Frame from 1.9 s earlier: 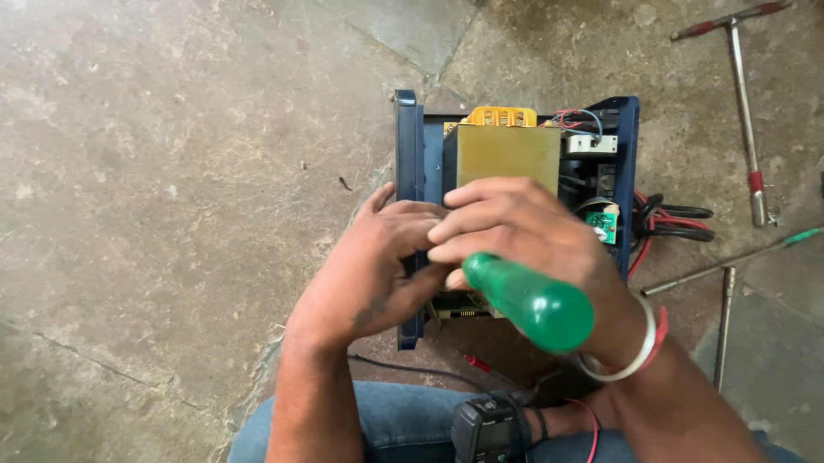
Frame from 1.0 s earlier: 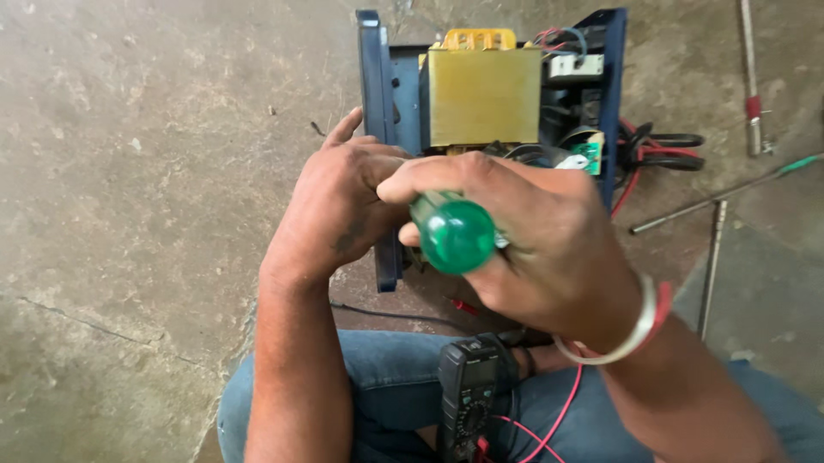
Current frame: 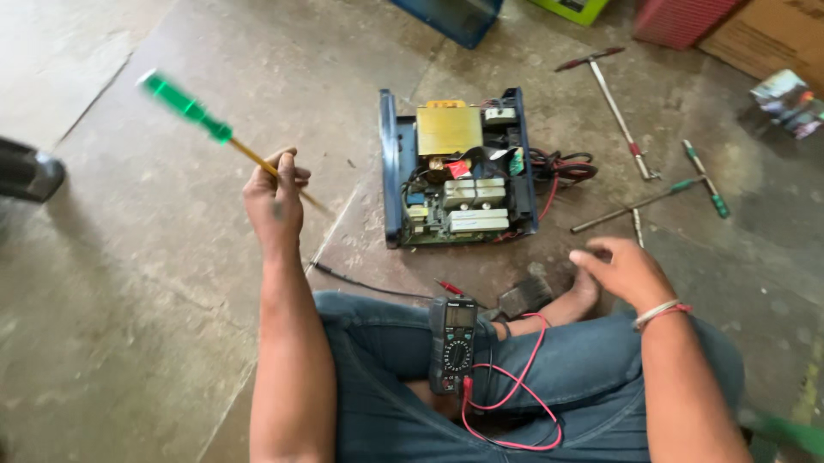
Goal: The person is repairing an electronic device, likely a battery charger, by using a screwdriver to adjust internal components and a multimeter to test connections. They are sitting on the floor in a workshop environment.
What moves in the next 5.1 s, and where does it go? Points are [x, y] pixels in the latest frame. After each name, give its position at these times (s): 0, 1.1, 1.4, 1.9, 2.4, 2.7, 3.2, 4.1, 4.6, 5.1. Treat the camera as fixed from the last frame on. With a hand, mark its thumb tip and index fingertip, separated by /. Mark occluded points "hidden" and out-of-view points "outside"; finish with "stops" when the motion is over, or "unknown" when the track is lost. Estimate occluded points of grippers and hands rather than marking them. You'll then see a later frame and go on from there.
green-handled screwdriver with yellow shaft: [242, 148] [289, 211] stops
open blue battery charger with transformer: [457, 167] [457, 167] [457, 167] [466, 169] [469, 174] [464, 184] [467, 197] [455, 189] [444, 171] [438, 174]
left hand: [288, 154]/[294, 150] [394, 185]/[388, 184] [380, 186]/[370, 182] [381, 180]/[373, 178] [387, 236]/[386, 237] [389, 244]/[390, 240] [392, 253]/[387, 246] [427, 267]/[419, 261] [423, 255]/[415, 247] [420, 255]/[406, 244]
right hand: [571, 244]/[581, 226] [514, 217]/[516, 214] [434, 208]/[432, 200] [442, 222]/[442, 216] [446, 210]/[450, 212] [456, 208]/[462, 207] [452, 217]/[448, 216] [438, 248]/[430, 216] [417, 244]/[416, 229] [417, 242]/[419, 229]

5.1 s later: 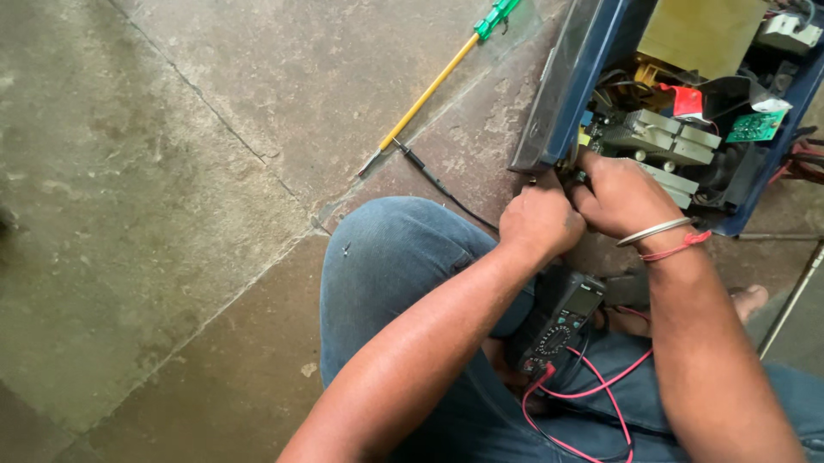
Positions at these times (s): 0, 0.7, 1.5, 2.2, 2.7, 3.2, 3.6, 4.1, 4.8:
open blue battery charger with transformer: [672, 98] [672, 98] [554, 34] hidden hidden hidden [699, 63] stops
left hand: [569, 205]/[546, 179] [567, 212]/[544, 179] [548, 187]/[523, 156] [497, 163]/[471, 127] [479, 152]/[450, 114] [491, 133]/[463, 91] [573, 187]/[547, 143] [577, 189]/[550, 152] [585, 190]/[556, 151]

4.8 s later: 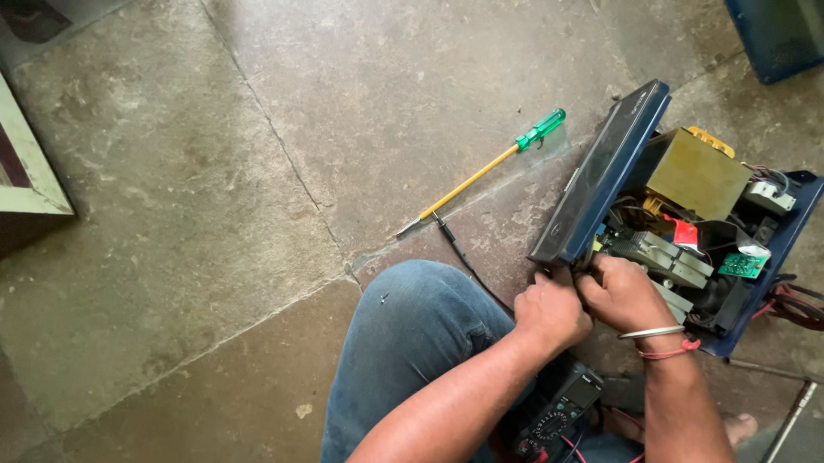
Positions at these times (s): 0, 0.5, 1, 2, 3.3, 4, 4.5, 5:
open blue battery charger with transformer: [678, 225] [677, 227] [680, 224] [654, 216] [662, 229] [649, 224] stops
left hand: [578, 310]/[555, 269] [571, 308]/[555, 271] [564, 301]/[557, 284] [542, 218]/[537, 200] [555, 224]/[551, 207] [567, 218]/[565, 206] stops
right hand: [581, 275]/[581, 272] [580, 277]/[587, 275] [580, 280]/[585, 274] [584, 274]/[587, 279] [596, 280]/[591, 265] [600, 279]/[618, 290] [606, 275]/[617, 283] [612, 272]/[623, 276]

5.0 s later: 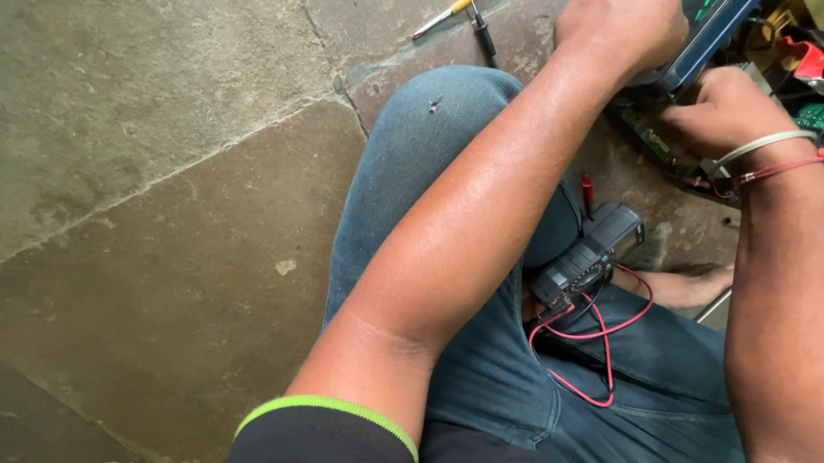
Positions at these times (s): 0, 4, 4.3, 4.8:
open blue battery charger with transformer: [766, 49] hidden [765, 72] [768, 49]
right hand: [661, 119]/[669, 126] [676, 183]/[680, 175] [649, 228]/[653, 224] [655, 220]/[640, 188]

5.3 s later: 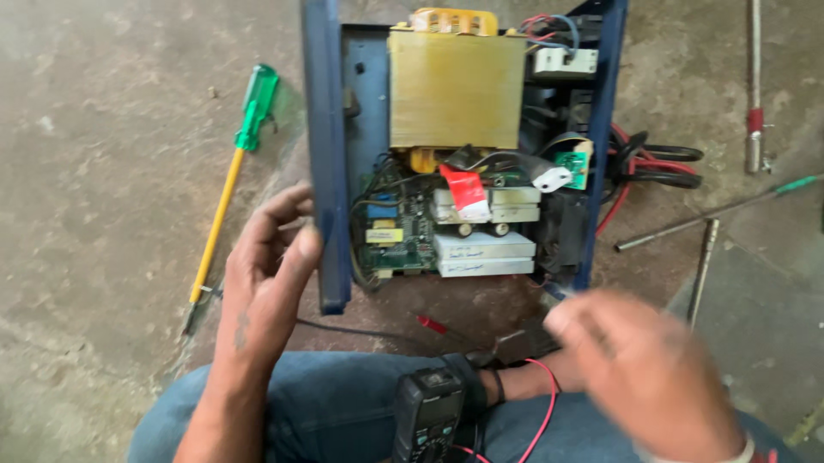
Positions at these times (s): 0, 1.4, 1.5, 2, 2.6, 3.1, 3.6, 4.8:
open blue battery charger with transformer: [457, 154] [441, 192] [438, 200] [422, 194] [408, 202] [404, 203] [435, 197] [446, 188]
left hand: [321, 236]/[312, 189] [361, 173]/[329, 67] [358, 178]/[326, 76] [373, 97]/[322, 23] [365, 94]/[322, 28] [365, 95]/[322, 23] [367, 99]/[317, 20] [364, 93]/outside
right hand: [561, 320]/[565, 295] [533, 278]/[566, 250] [529, 285]/[561, 253] [586, 284]/[597, 272] [749, 210]/[741, 194] [703, 213]/[697, 190] [731, 198]/[742, 183] [742, 150]/[745, 137]

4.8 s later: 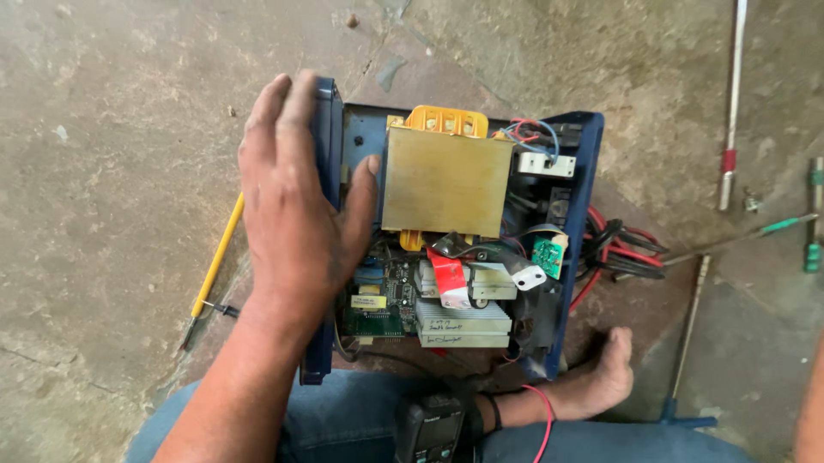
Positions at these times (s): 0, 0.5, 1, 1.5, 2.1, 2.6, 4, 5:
green-handled screwdriver with yellow shaft: [232, 225] [232, 225] [232, 225] [232, 225] [232, 225] [232, 225] [232, 225] [467, 328]
left hand: [363, 162]/[298, 82] [485, 305]/[529, 263] [457, 246]/[466, 209] [455, 260]/[458, 212] [470, 316]/[492, 284] [457, 314]/[490, 261] [80, 253]/[111, 209] [89, 181]/[122, 119]
right hand: [768, 209]/[774, 194] [577, 258]/[565, 235] [528, 259]/[522, 240] [541, 266]/[511, 253] [525, 273]/[523, 269] [526, 268]/[523, 270] [239, 220]/[274, 244] outside/[641, 411]

